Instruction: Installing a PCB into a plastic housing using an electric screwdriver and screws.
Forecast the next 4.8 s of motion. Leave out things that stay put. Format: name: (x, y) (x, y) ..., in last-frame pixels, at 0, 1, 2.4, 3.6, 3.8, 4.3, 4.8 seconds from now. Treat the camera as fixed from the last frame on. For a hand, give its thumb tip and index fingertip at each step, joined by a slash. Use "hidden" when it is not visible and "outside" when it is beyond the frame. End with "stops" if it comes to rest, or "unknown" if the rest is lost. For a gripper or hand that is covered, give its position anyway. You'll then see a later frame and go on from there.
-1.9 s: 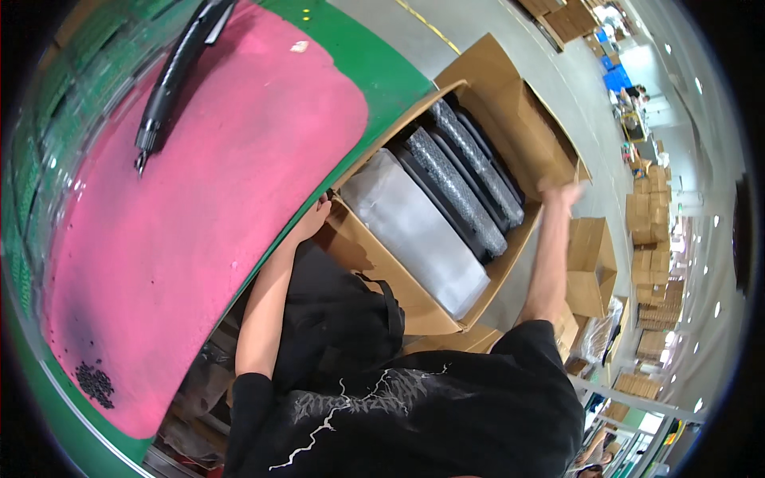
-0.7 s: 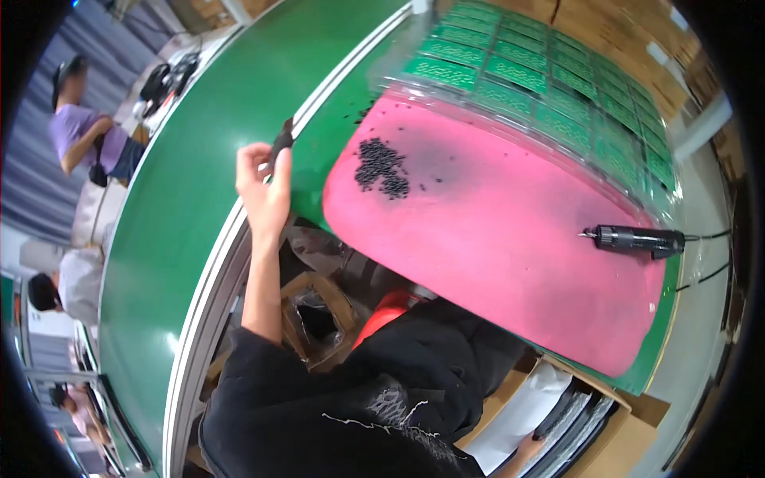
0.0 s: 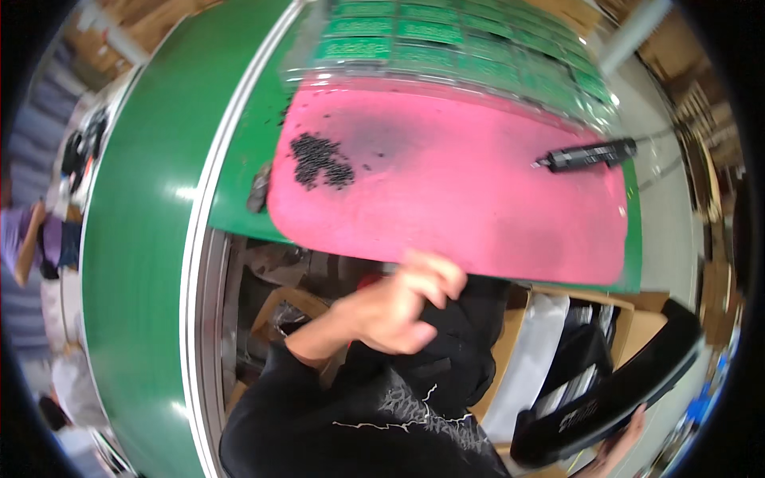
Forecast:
black plastic housing: (622, 388) (528, 222) (513, 228) (504, 222) stops
green circuit board: hidden hidden hidden outside (505, 61) (508, 267) (512, 230)
left hand: (428, 329)/(434, 296) (434, 147)/(463, 132) (476, 173)/(486, 160) (489, 128)/(479, 81) (488, 111)/(474, 65) (459, 281)/(494, 265) (457, 245)/(492, 196)
right hand: (644, 407)/(637, 396) (634, 346)/(734, 227) (624, 268)/(660, 151) (535, 59)/(527, 12) (545, 163)/(534, 83) (554, 270)/(552, 251) (543, 277)/(549, 219)

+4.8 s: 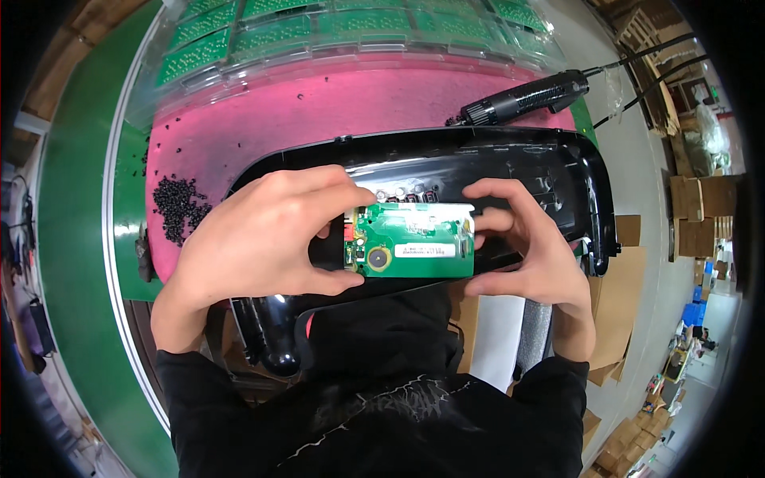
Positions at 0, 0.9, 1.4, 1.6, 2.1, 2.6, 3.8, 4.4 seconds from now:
green circuit board: (410, 240) (399, 205) stops
black electric screwdriver: (524, 99) (524, 99) (524, 99) (524, 99) (529, 69) (590, 101) (533, 289) (574, 210)
pinch of black screws: hidden hidden hidden hidden (204, 213) (374, 147) (403, 196) (436, 197)
left hand: (344, 270)/(375, 198) (340, 247)/(355, 183) (350, 244)/(343, 188) (205, 207)/(200, 185) (193, 215)/(201, 201) (357, 151)/(364, 129) (371, 209)/(380, 175) (350, 172)/(354, 153)
right hand: (469, 286)/(467, 206) (464, 233)/(457, 173) (474, 234)/(462, 157) (563, 145)/(577, 90) (585, 26)/(593, 29) (682, 83)/(628, 38) (677, 420)/(721, 294) (704, 277)/(633, 137)

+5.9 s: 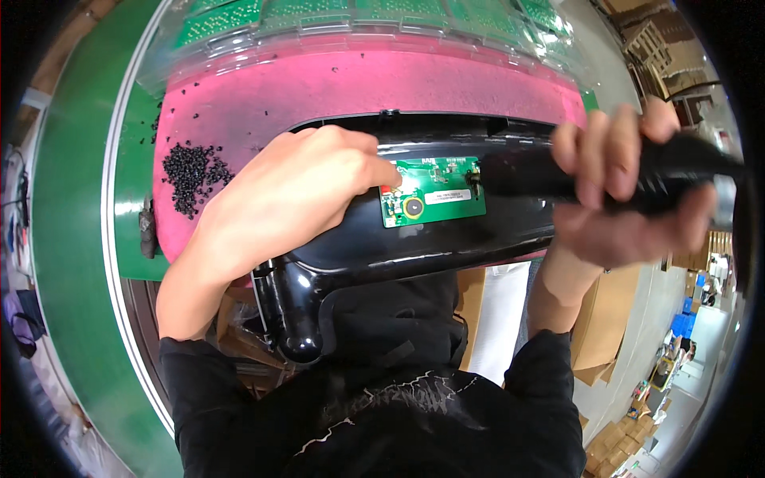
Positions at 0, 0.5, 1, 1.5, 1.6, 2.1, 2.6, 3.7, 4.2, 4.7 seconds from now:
black electric screwdriver: (604, 173) (591, 222) (579, 185) (561, 164) (559, 169) (534, 147) (518, 133) (551, 181) (576, 215) (545, 232)
pinch of black screws: (473, 180) (442, 203) (428, 181) (412, 176) (408, 178) (390, 178) hidden (377, 146) (420, 172) (391, 219)
left hand: (346, 179)/(383, 171) (418, 199)/(437, 165) (390, 165)/(408, 148) (393, 160)/(392, 146) (393, 169)/(396, 154) (388, 137)/(364, 135) (372, 130)/(359, 120) (377, 128)/(366, 108) (407, 174)/(406, 147) (409, 130)/(375, 126)
right hand: (714, 217)/(656, 129) (722, 333)/(717, 215) (730, 283)/(696, 137) (720, 208)/(633, 84) (724, 220)/(641, 87) (701, 188)/(574, 68) (653, 119)/(494, 63) unknown

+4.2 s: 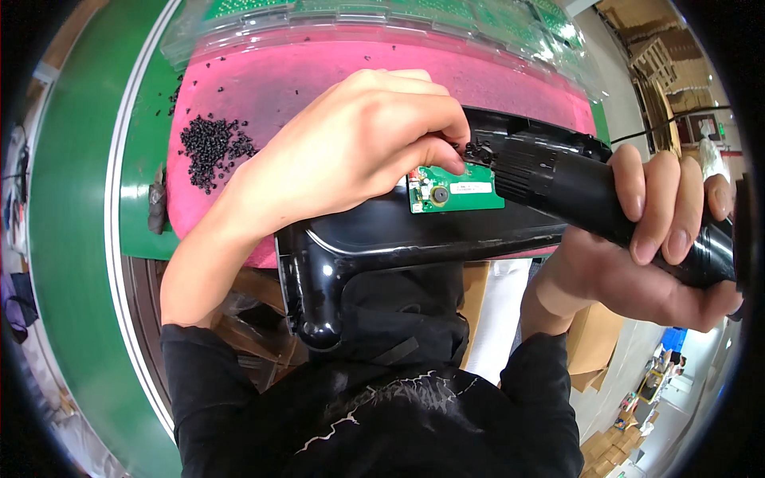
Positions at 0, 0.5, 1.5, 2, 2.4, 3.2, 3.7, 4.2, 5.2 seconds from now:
black plastic housing: (452, 195) (452, 195) (452, 195) (452, 195) (452, 195) (452, 195) (452, 195) (491, 196) hidden
green circuit board: (455, 186) (455, 186) (455, 186) (455, 186) (455, 186) (470, 179) (474, 180) (502, 192) (50, 110)
black electric screwdriver: (604, 201) (585, 209) (596, 217) (601, 234) (623, 203) (621, 188) (563, 99) stops
pinch of black screws: (479, 152) (438, 198) (466, 194) (490, 195) (517, 196) (507, 188) (497, 100) stops
left hand: (442, 162)/(446, 136) (447, 120)/(414, 113) (434, 183)/(432, 167) (449, 203)/(459, 174) (413, 161)/(462, 154) (424, 222)/(457, 203) (423, 221)/(453, 209) (430, 233)/(452, 228) (39, 180)/(18, 174)
right hand: (726, 305)/(714, 206) (679, 314)/(610, 163) (705, 345)/(701, 200) (696, 351)/(699, 222) (693, 255)/(645, 160) (678, 243)/(605, 142) (637, 135)/(620, 112) (533, 229)/(518, 164) (531, 298)/(539, 299)

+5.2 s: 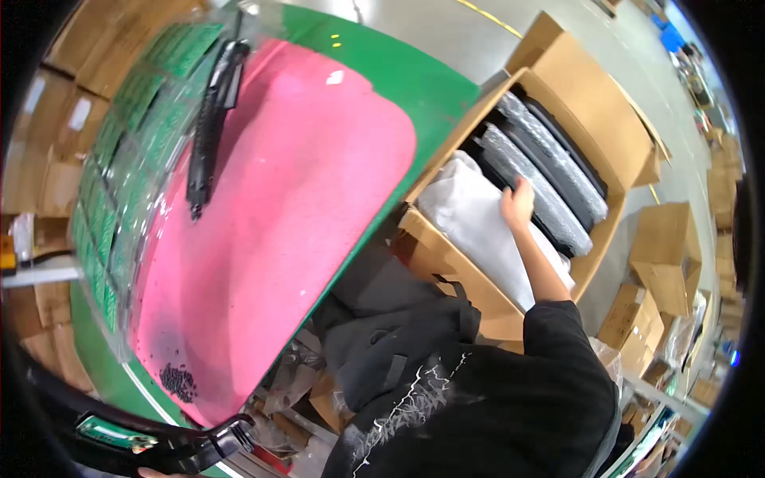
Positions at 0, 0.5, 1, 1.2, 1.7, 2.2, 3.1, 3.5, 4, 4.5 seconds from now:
black plastic housing: (108, 436) (162, 458) outside stops
green circuit board: (116, 433) (151, 462) outside stops
black plastic housing: (520, 209) (516, 178) (534, 152) (579, 121) (369, 198) (263, 274) (271, 232) stops
green circuit board: hidden hidden hidden hidden (97, 171) (179, 64) (100, 215) (128, 336) (150, 356) (153, 317)
left hand: (141, 457)/(131, 464) outside (172, 473)/(161, 465) (148, 431)/(138, 420) (156, 313)/(139, 291) (184, 308)/(176, 298) (178, 316)/(134, 287) (185, 334)/(135, 295) (229, 365)/(194, 312) (228, 336)/(196, 293)
right hand: (508, 183)/(515, 174) (525, 178)/(520, 182) (564, 157)/(561, 160) (616, 126)/(610, 133) (443, 232)/(433, 237) (211, 46)/(180, 45) (108, 248)/(80, 145) (185, 277)/(155, 237) (272, 292)/(243, 266) (261, 273)/(223, 240)

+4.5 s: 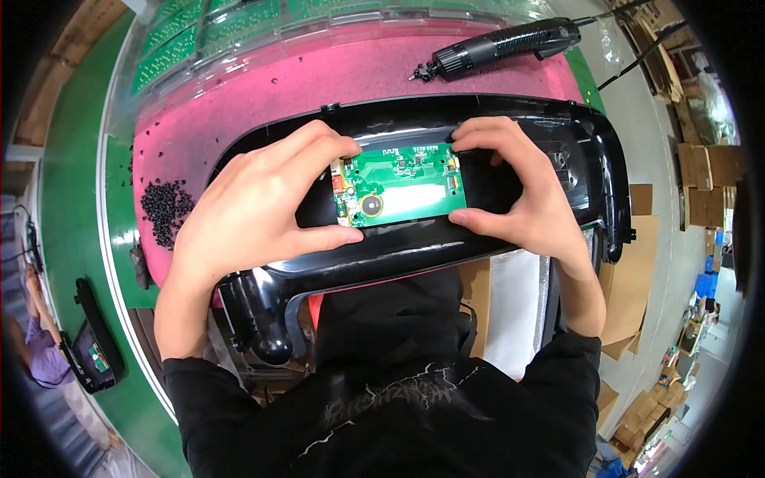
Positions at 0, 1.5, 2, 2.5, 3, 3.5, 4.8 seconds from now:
black electric screwdriver: (504, 47) (504, 47) (504, 47) (504, 47) (504, 47) (510, 27) outside
green circuit board: (398, 185) (455, 218) (443, 214) (437, 211) (436, 211) (428, 212) (455, 222)
left hand: (342, 234)/(351, 153) (349, 236)/(361, 164) (324, 235)/(356, 170) (322, 231)/(354, 165) (323, 233)/(351, 160) (347, 245)/(359, 157) (358, 234)/(366, 147)
right hand: (464, 213)/(464, 148) (435, 214)/(449, 150) (433, 211)/(447, 142) (430, 215)/(450, 135) (431, 216)/(456, 133) (554, 76)/(586, 55) outside

